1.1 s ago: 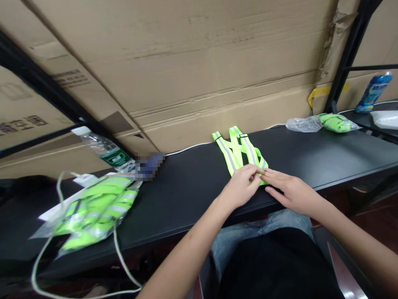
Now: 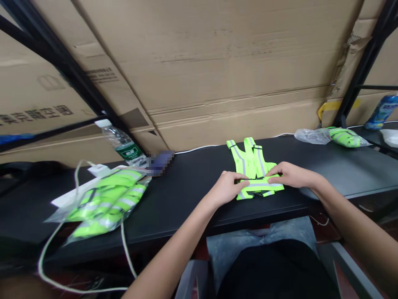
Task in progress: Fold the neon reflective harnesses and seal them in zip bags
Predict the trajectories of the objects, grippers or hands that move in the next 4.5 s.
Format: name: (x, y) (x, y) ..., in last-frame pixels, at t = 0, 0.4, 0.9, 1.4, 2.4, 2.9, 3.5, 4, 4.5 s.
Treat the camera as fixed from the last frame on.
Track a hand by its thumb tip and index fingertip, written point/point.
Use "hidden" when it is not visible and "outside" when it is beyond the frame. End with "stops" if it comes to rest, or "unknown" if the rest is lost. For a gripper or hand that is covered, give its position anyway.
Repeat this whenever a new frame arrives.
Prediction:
neon green reflective harness: (254, 170) (253, 169) (252, 171) (255, 181) (247, 176) (250, 182) (256, 188) (254, 178) (254, 178)
left hand: (248, 182)/(250, 181) (254, 184)/(252, 189) (261, 194)/(254, 187) (259, 224)/(255, 199) (244, 181)/(237, 180) (256, 203)/(249, 191) (257, 221)/(253, 200) (250, 176)/(244, 178) (258, 183)/(254, 180)
right hand: (266, 181)/(266, 185) (270, 179)/(271, 171) (268, 192)/(264, 178) (277, 212)/(268, 195) (262, 179)/(266, 176) (275, 197)/(261, 192) (274, 219)/(266, 208) (261, 174)/(270, 182) (266, 173)/(272, 177)

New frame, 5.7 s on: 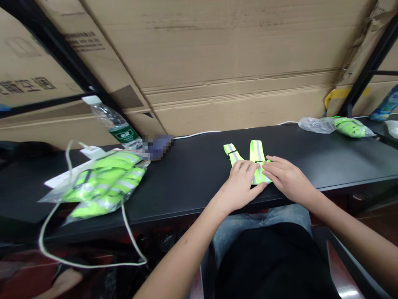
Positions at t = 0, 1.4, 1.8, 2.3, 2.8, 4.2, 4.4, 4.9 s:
neon green reflective harness: (252, 164) (257, 173) (256, 173) (260, 171) (259, 173) (257, 166) (256, 168) (258, 170)
left hand: (267, 182)/(264, 169) (247, 160)/(248, 163) (249, 161)/(239, 158) (253, 162)/(254, 167) (258, 187)/(258, 167) (252, 153)/(249, 152) (254, 155)/(251, 155) (262, 174)/(260, 159)
right hand: (266, 174)/(258, 170) (255, 158)/(268, 169) (265, 164)/(273, 174) (263, 173)/(261, 160) (261, 185)/(257, 170) (258, 148)/(251, 150) (252, 174)/(250, 156) (260, 178)/(256, 159)

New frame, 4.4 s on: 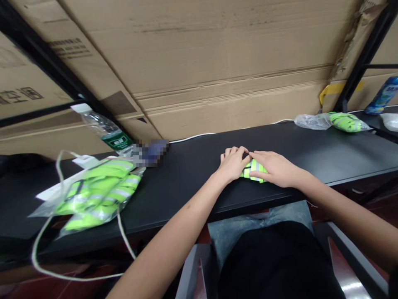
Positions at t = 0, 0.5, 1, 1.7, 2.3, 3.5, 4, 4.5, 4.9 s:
neon green reflective harness: (254, 169) (256, 171) (259, 170) (246, 160) (253, 159) (322, 145) (295, 152) (277, 151) (265, 156)
clear plastic zip bag: (313, 121) (313, 121) (313, 121) (313, 121) (313, 121) (271, 145) (261, 151) (255, 154) (242, 154)
left hand: (252, 155)/(248, 155) (260, 175)/(257, 160) (258, 173)/(254, 166) (239, 146)/(240, 153) (257, 167)/(246, 148) (258, 158)/(258, 155) (250, 162)/(247, 159) (267, 170)/(259, 143) (269, 169)/(260, 149)
right hand: (250, 175)/(248, 157) (258, 178)/(253, 160) (261, 180)/(255, 162) (242, 166)/(238, 144) (251, 167)/(246, 150) (315, 148)/(323, 137) (290, 158)/(290, 146) (273, 158)/(271, 145) (264, 162)/(265, 149)

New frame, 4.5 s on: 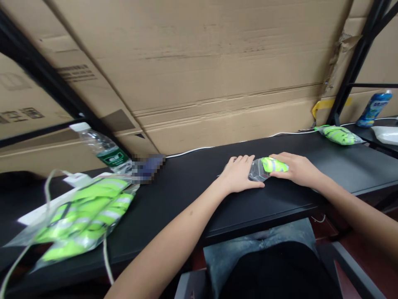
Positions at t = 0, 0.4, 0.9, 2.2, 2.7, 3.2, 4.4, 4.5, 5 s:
neon green reflective harness: (274, 165) (263, 170) (261, 174) (263, 179) (259, 176) (259, 176) (232, 159) (232, 160) (228, 157)
clear plastic zip bag: (252, 170) (239, 171) (236, 175) (231, 180) (228, 180) (226, 178) (225, 172) stops
left hand: (265, 185)/(257, 157) (267, 184)/(257, 163) (267, 189)/(254, 164) (268, 197)/(255, 172) (269, 194)/(253, 170) (263, 195)/(250, 171) (242, 154)/(241, 148) (242, 157)/(241, 148) (233, 152)/(236, 145)
right hand: (271, 172)/(269, 158) (262, 177)/(262, 162) (257, 182)/(261, 171) (268, 189)/(261, 172) (257, 185)/(254, 170) (254, 185)/(251, 166) (228, 140)/(224, 135) (228, 143)/(225, 137) (229, 162)/(228, 155)

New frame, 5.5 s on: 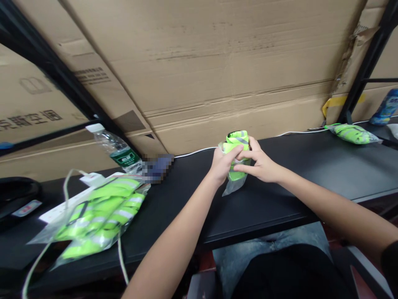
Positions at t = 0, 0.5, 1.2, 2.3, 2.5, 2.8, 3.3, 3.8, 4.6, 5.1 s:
neon green reflective harness: (237, 154) (240, 154) (245, 162) (249, 168) (245, 163) (236, 151) (241, 153) (238, 176) (244, 171) (251, 173)
clear plastic zip bag: (235, 169) (238, 170) (246, 177) (248, 167) (245, 161) (236, 151) (243, 152) (239, 172) (244, 168) (251, 170)
left hand: (243, 145)/(243, 142) (245, 146)/(241, 151) (239, 150)/(241, 138) (254, 149)/(239, 130) (252, 150)/(242, 133) (241, 154)/(239, 137) (247, 158)/(249, 148) (226, 135)/(239, 142) (240, 143)/(240, 143) (244, 145)/(243, 144)
right hand: (235, 168)/(236, 164) (238, 165)/(242, 161) (246, 154)/(247, 158) (259, 142)/(259, 143) (256, 135)/(256, 146) (243, 151)/(237, 147) (240, 157)/(246, 160) (252, 141)/(254, 145) (254, 139)/(258, 144) (255, 140)/(259, 145)

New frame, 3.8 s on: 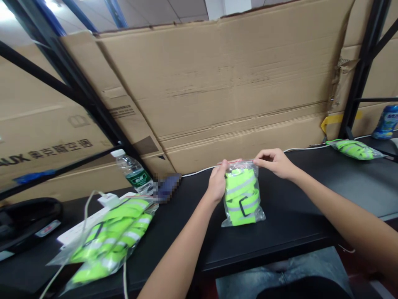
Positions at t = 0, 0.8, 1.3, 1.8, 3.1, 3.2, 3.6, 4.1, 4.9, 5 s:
neon green reflective harness: (242, 196) (248, 191) (254, 193) (254, 193) (256, 187) (257, 188) (257, 190) (257, 193) (262, 196) (262, 197)
clear plastic zip bag: (243, 193) (248, 188) (254, 190) (254, 190) (256, 185) (257, 186) (257, 187) (257, 190) (262, 193) (262, 194)
left hand: (230, 157)/(242, 162) (243, 164)/(243, 163) (247, 165)/(246, 164) (246, 165)/(246, 164) (238, 163)/(239, 164) (242, 164)/(243, 164) (243, 165)/(243, 166) (247, 167)/(245, 168) (254, 170)/(253, 170) (254, 170)/(253, 171)

